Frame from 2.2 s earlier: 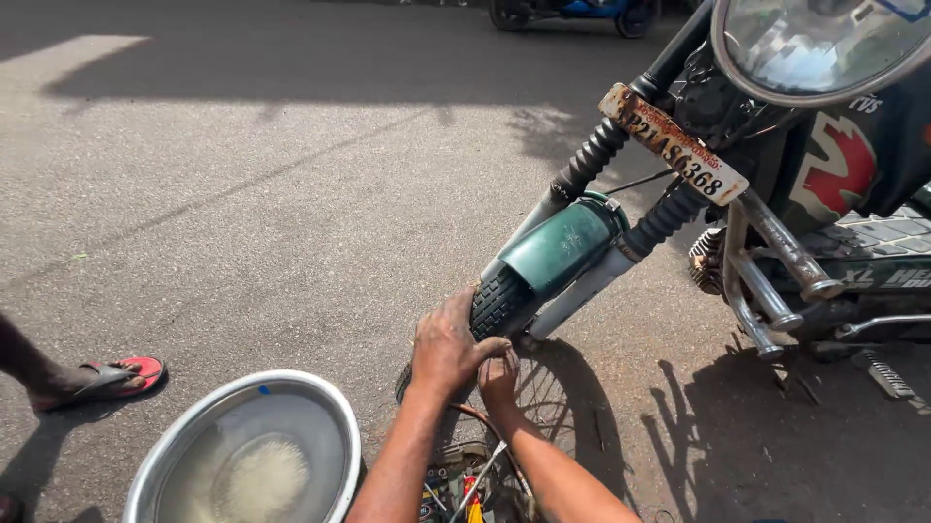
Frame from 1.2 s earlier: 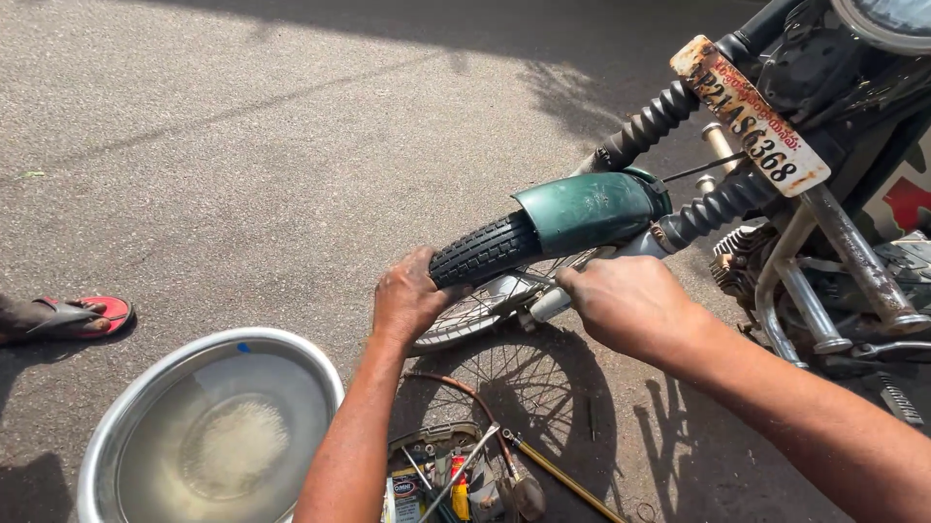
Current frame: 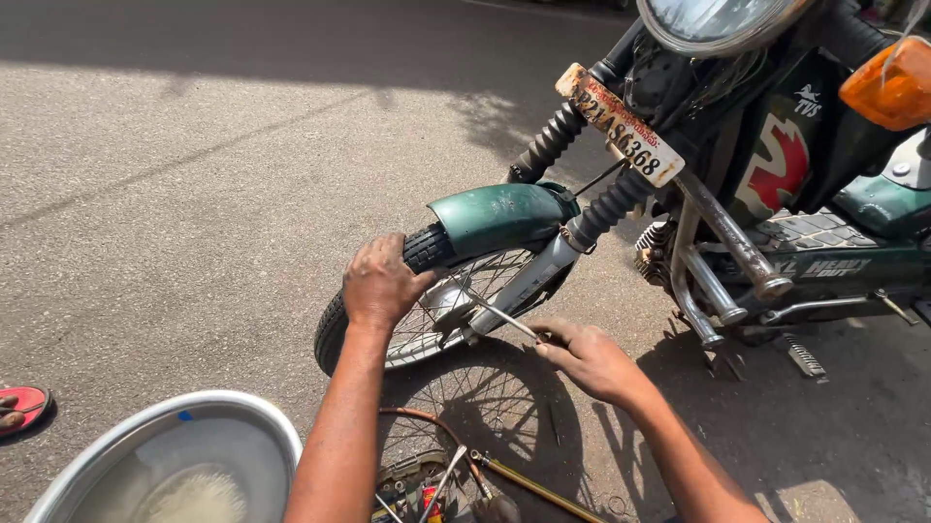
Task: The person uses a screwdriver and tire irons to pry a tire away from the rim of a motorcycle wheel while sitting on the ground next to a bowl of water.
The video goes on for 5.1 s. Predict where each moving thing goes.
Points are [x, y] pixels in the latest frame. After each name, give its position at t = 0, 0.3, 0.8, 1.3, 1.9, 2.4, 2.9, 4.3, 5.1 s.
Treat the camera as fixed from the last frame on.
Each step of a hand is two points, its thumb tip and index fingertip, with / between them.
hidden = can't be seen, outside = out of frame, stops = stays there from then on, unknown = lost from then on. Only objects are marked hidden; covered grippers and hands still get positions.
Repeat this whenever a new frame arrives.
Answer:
metal tire iron: [503, 315] [515, 276] [473, 341] [513, 298] [436, 338] [424, 340] [522, 297] [494, 349] [461, 347]
spoked motorcycle front wheel with black tire: [444, 295] [462, 305] [443, 333] [449, 313] [443, 319] [443, 306] [461, 312] [443, 310] [404, 278]
left hand: [437, 277]/[401, 236] [442, 291]/[422, 250] [436, 325]/[400, 270] [409, 348]/[371, 296] [395, 358]/[373, 321] [358, 378]/[324, 349] [422, 288]/[368, 276] [406, 320]/[364, 267] [404, 312]/[379, 264]
right hand: [535, 348]/[526, 328] [548, 289]/[544, 283] [469, 368]/[475, 354] [527, 320]/[526, 311] [472, 350]/[472, 342] [464, 379]/[450, 354] [518, 321]/[526, 310] [531, 379]/[553, 380] [453, 296]/[449, 285]

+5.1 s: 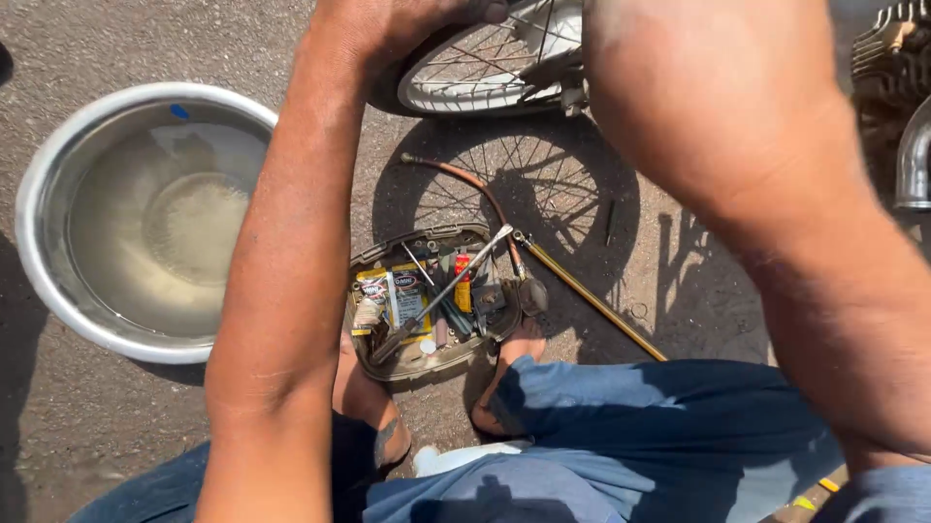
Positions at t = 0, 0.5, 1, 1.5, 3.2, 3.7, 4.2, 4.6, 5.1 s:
metal tire iron: [583, 174] [552, 166] [539, 149] [663, 105] [669, 148] [625, 105] [544, 162] [633, 139] [520, 261]
spoked motorcycle front wheel with black tire: [516, 44] [555, 146] [565, 126] [579, 98] hidden hidden [553, 128] [587, 108] [586, 131]
left hand: [506, 104]/[477, 9] [451, 162]/[398, 118] [450, 175]/[397, 115] [561, 95]/[483, 54] unknown
right hand: [622, 92]/[618, 69] [565, 198]/[583, 183] [521, 167]/[533, 150] [614, 147]/[615, 146] [701, 193]/[695, 183] [609, 160]/[622, 139] [532, 180]/[546, 161] [606, 172]/[605, 163] [522, 296]/[523, 280]

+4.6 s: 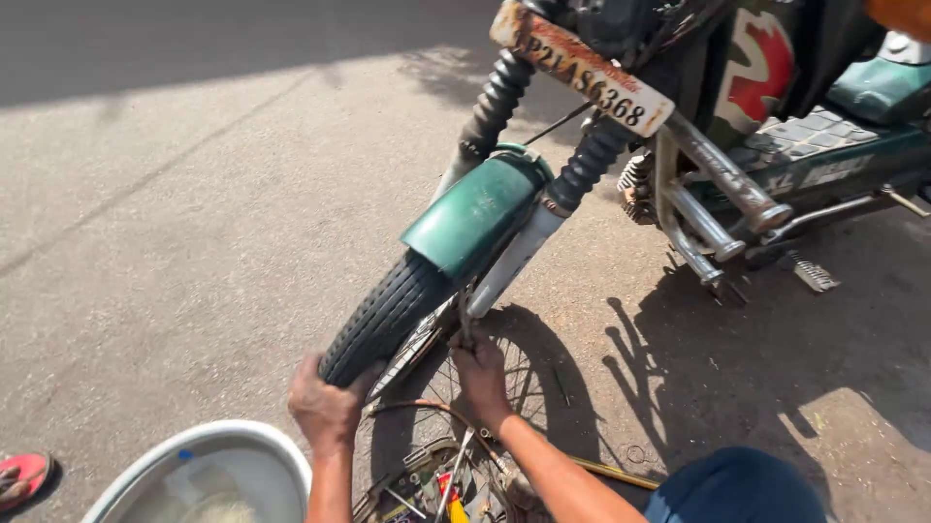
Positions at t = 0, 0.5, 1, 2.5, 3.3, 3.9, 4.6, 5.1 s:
metal tire iron: [464, 320] [432, 453] [364, 347] [452, 357] hidden hidden [527, 414] [478, 310]
spoked motorcycle front wheel with black tire: [407, 323] [415, 337] [386, 343] [397, 345] [408, 340] [418, 351] [403, 354] [389, 356]
left hand: [382, 365]/[330, 358] [351, 375]/[308, 355] [341, 385]/[298, 361] [338, 431]/[306, 396] [323, 417]/[287, 383] [299, 416]/[283, 388] [316, 398]/[280, 371] [367, 336]/[315, 316]
right hand: [458, 350]/[454, 344] [445, 486]/[443, 469] [393, 351]/[392, 341] [490, 390]/[498, 377] [517, 286]/[497, 287] [520, 312]/[493, 317] [536, 451]/[533, 451] [517, 335]/[507, 304]

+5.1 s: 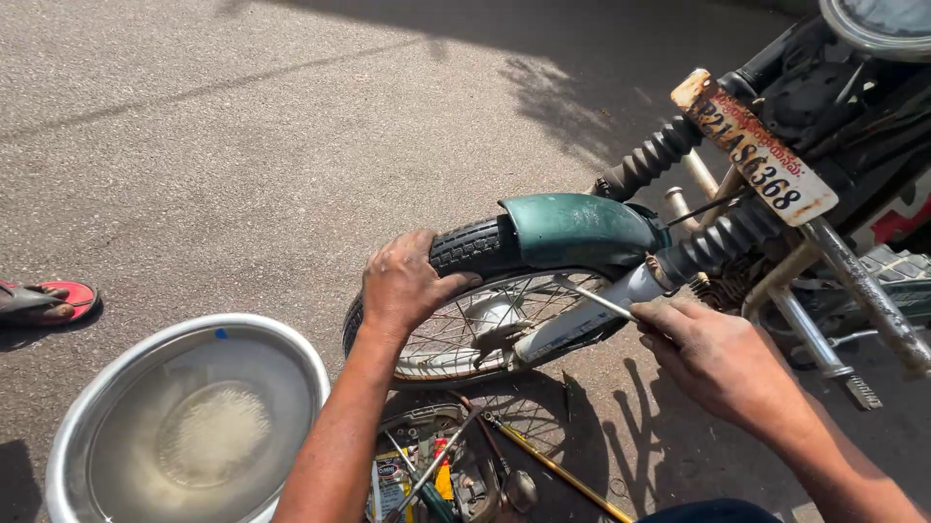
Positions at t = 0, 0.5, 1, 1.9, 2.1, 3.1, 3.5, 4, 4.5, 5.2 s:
metal tire iron: [602, 302] [577, 271] [514, 327] [458, 325] [441, 324] [398, 329] [398, 309] hidden hidden hidden
spoked motorcycle front wheel with black tire: [492, 309] [489, 312] [496, 320] [481, 322] [482, 309] [501, 315] [512, 318] [511, 311] [497, 302] [497, 302]
open tray of tools: [429, 468] [429, 468] [429, 468] [429, 468] [429, 468] [429, 468] [429, 468] [429, 468] [429, 468] [411, 494]
left hand: [481, 283]/[437, 246] [497, 278]/[468, 235] [495, 284]/[461, 230] [410, 321]/[393, 269] [401, 312]/[381, 260] [409, 294]/[370, 239] [418, 260]/[390, 235] [427, 226]/[410, 227] [405, 354]/[367, 341] [374, 418]/[372, 417]
right hand: [637, 339]/[632, 309] [609, 267]/[613, 268] [472, 356]/[479, 343] [479, 302]/[488, 301] [485, 367]/[474, 342] [395, 357]/[392, 314] [399, 334]/[407, 307] [411, 329]/[395, 306] [459, 437]/[472, 411] [460, 484]/[468, 479]

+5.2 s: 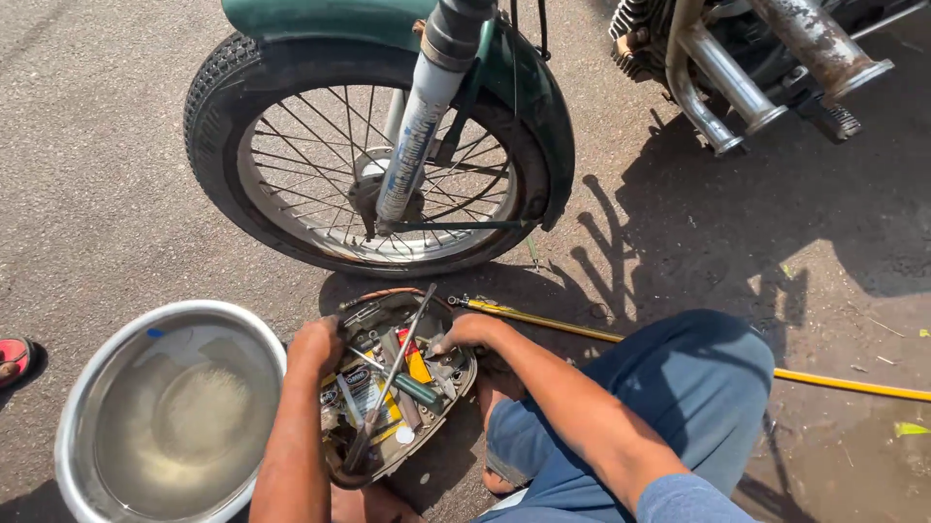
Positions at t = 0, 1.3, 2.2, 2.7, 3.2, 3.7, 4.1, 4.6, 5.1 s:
spoked motorcycle front wheel with black tire: [378, 174] [378, 174] [377, 165] [363, 172] [387, 170] [335, 131] [351, 138] [389, 185] [376, 172]
open tray of tools: [390, 385] [625, 230] [639, 222] stops
left hand: [336, 332]/[336, 330] [407, 279]/[404, 260] [416, 288]/[415, 279] [362, 269]/[346, 267] [302, 210]/[274, 204] [248, 173]/[204, 158] [301, 153]/[205, 128] [302, 241]/[241, 242] [397, 284]/[396, 263]
right hand: [443, 355]/[453, 347] [619, 270]/[629, 266] [455, 289]/[457, 269] [455, 271]/[459, 269] [506, 244]/[485, 257] [542, 195]/[526, 217] [541, 204]/[528, 223] [493, 248]/[498, 258] [452, 301]/[452, 274]

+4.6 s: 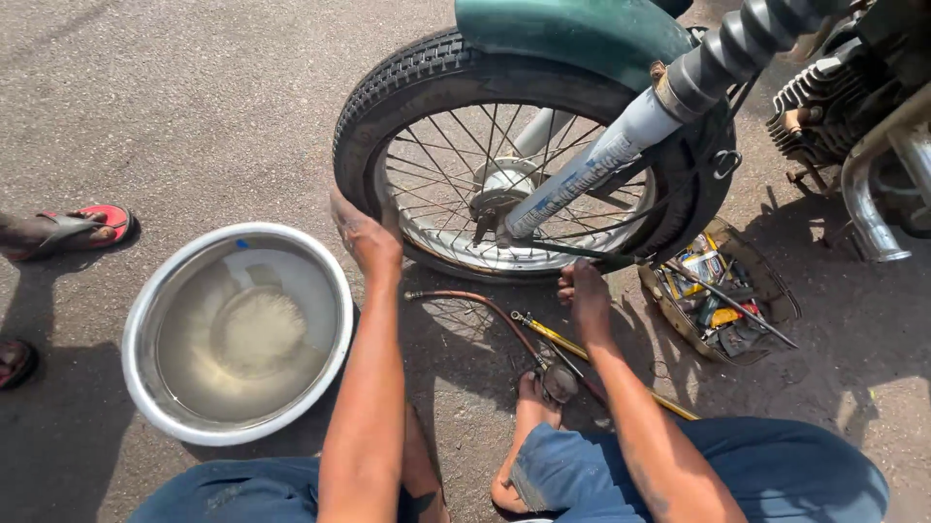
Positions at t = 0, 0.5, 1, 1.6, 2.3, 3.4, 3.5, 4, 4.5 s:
spoked motorcycle front wheel with black tire: [509, 182] [504, 159] [501, 167] [508, 181] stops
left hand: [392, 205]/[335, 190] [462, 270]/[467, 249] [458, 271]/[457, 271] [463, 289]/[470, 275] [476, 281]/[471, 278] [475, 283]/[471, 277] [475, 280]/[471, 277] [479, 273]/[472, 272] [468, 292]/[473, 274]
right hand: [570, 264]/[570, 275] [514, 305]/[522, 278] [496, 306]/[515, 280] [498, 300]/[516, 286] [496, 306]/[501, 277] [489, 304]/[491, 276] [492, 302]/[491, 277] [489, 299]/[493, 274] [500, 295]/[505, 289]

